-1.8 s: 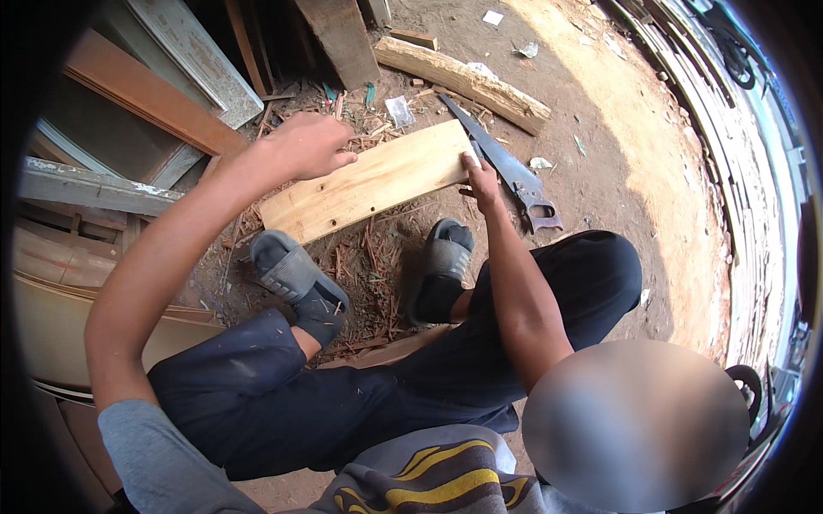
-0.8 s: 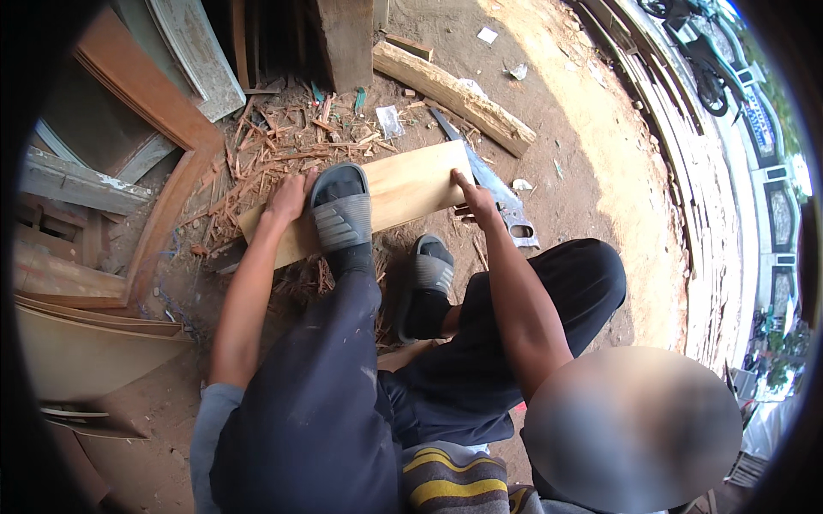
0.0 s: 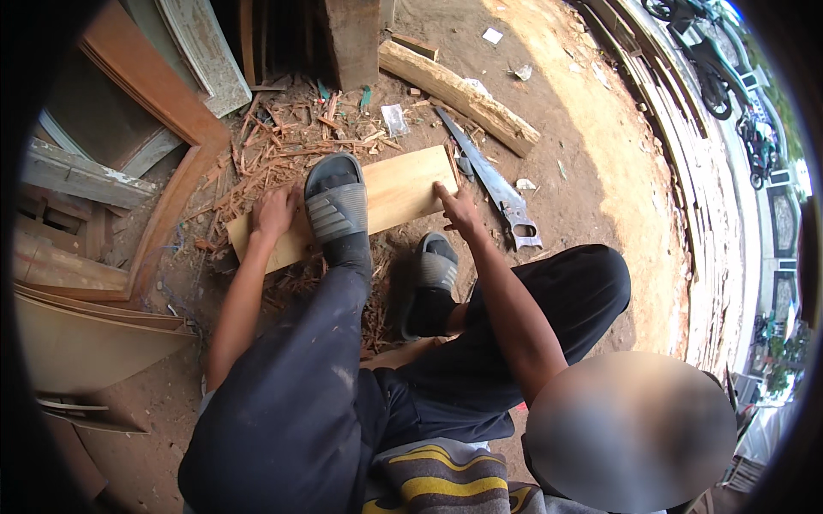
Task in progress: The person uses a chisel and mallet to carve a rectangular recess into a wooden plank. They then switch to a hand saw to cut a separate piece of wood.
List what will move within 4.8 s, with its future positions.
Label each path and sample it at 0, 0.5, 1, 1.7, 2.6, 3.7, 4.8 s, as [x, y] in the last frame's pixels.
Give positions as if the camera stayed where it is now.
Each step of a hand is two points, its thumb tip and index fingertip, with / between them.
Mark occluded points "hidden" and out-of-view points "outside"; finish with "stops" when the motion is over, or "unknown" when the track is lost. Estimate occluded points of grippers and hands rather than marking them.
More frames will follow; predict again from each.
light wooden plank: [358, 199] [359, 190] [361, 192] [281, 110] [229, 170] [345, 170] [362, 183]
weathered board with rectangular hole: hidden hidden hidden [350, 154] [339, 156] [360, 187] [360, 187]
left hand: [298, 186]/[288, 194] [292, 179]/[281, 191] [294, 177]/[283, 193] [173, 107]/[174, 139] [118, 231]/[142, 255] [238, 154]/[243, 177] [276, 223]/[274, 207]
right hand: [436, 184]/[445, 192] [460, 176]/[467, 183] [467, 211]/[478, 180] [406, 171]/[436, 143] [342, 198]/[315, 148] [467, 116]/[439, 123] [457, 195]/[471, 178]

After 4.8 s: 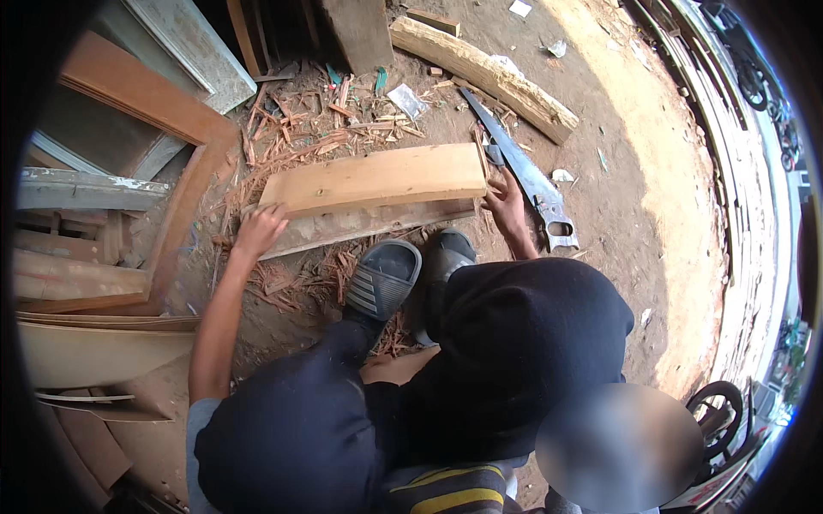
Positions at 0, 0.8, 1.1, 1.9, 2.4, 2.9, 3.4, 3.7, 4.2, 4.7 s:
light wooden plank: [375, 177] [397, 214] [397, 200] [401, 199] [357, 196] stops
hand saw: [526, 172] [526, 172] [526, 172] [526, 172] [526, 172] [526, 172] [525, 170] [526, 170] [523, 190] [493, 202]
left hand: [285, 223]/[282, 206] [286, 238]/[276, 244] [286, 218]/[277, 228] [298, 229]/[287, 228] unknown
right hand: [485, 189]/[501, 169] [482, 213]/[488, 210] [486, 195]/[490, 188] [489, 198]/[495, 208] [482, 223]/[490, 216] [508, 247]/[513, 234] [546, 240]/[564, 216] [544, 245]/[558, 227] [530, 264]/[526, 270] [482, 285]/[493, 280]

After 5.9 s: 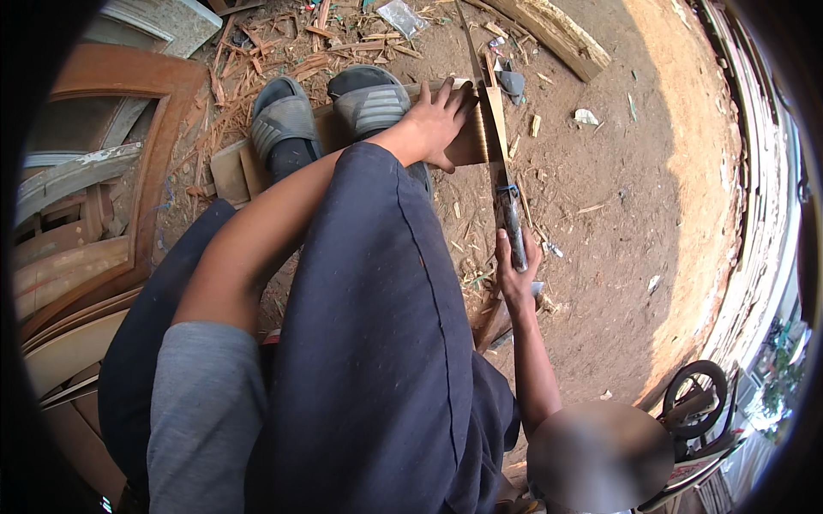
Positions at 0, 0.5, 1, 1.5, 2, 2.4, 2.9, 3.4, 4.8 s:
hand saw: [495, 148] [500, 145] [494, 159] [494, 163] [492, 162] [493, 159] [494, 141] [494, 174] [493, 160]
left hand: [449, 168]/[460, 103] [435, 173]/[454, 118] [434, 171]/[456, 120] [436, 171]/[456, 119] stops
right hand: [501, 232]/[506, 246] [499, 232]/[502, 250] [498, 255]/[498, 263] [502, 260]/[504, 269] [499, 262]/[498, 271] [498, 257]/[499, 269] [504, 232]/[504, 244] [505, 277]/[505, 283] [510, 260]/[510, 271]

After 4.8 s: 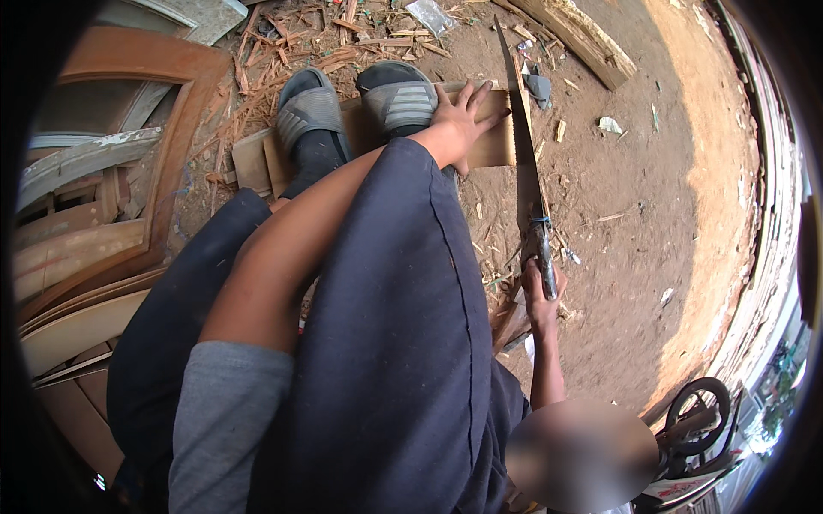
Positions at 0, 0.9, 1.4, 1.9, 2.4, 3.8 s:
left hand: [460, 172]/[489, 118] [494, 119]/[486, 79] stops
right hand: [530, 264]/[528, 275] [525, 271]/[526, 280] [518, 281]/[517, 282] [520, 260]/[520, 271] [521, 273]/[521, 282] [521, 274]/[520, 280]

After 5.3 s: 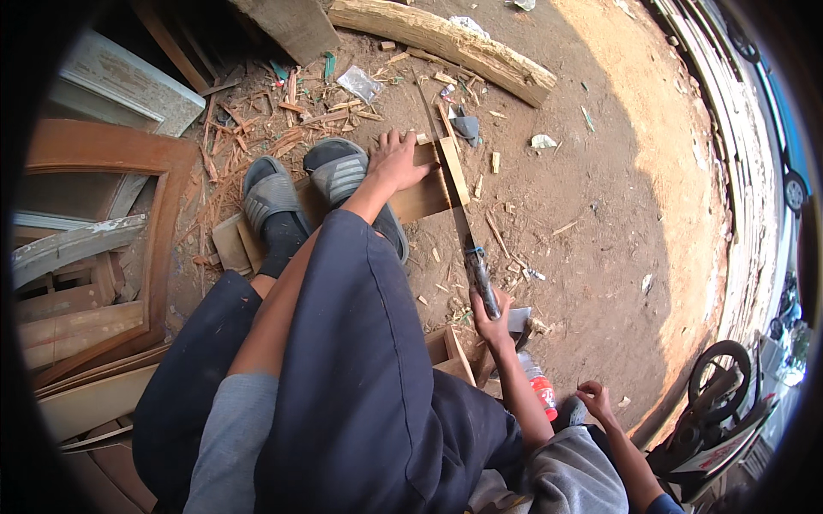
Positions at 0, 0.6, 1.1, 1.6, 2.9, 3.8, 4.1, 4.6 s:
hand saw: [458, 208] [459, 206] [464, 214] [463, 213] [467, 226] [466, 229] [456, 171] [466, 230]
right hand: [474, 293]/[474, 297] [474, 292]/[475, 295] [477, 300]/[479, 305] [480, 297]/[481, 302] [483, 315]/[484, 318] [485, 318]/[485, 320] [465, 237]/[467, 248] [482, 314]/[482, 316]

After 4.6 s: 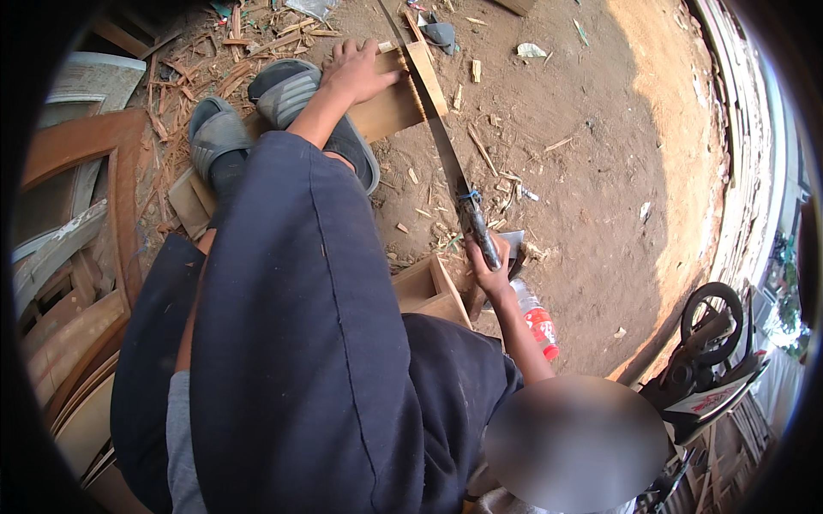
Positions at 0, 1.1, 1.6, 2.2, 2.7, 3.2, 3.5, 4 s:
hand saw: [445, 146] [439, 127] [442, 119] [420, 77] [454, 162] [429, 83] [450, 151] [429, 92]
left hand: [393, 78]/[372, 45] [392, 77]/[372, 45] [392, 78]/[371, 46] [393, 78]/[371, 44] [398, 79]/[376, 45] [391, 80]/[374, 46] [394, 106]/[374, 48] [380, 137]/[376, 47]
right hand: [470, 242]/[470, 244] [462, 217]/[464, 223] [467, 212]/[469, 220] [441, 149]/[441, 156] [476, 259]/[476, 258] [448, 164]/[450, 175] [474, 247]/[474, 248] [451, 179]/[454, 192]

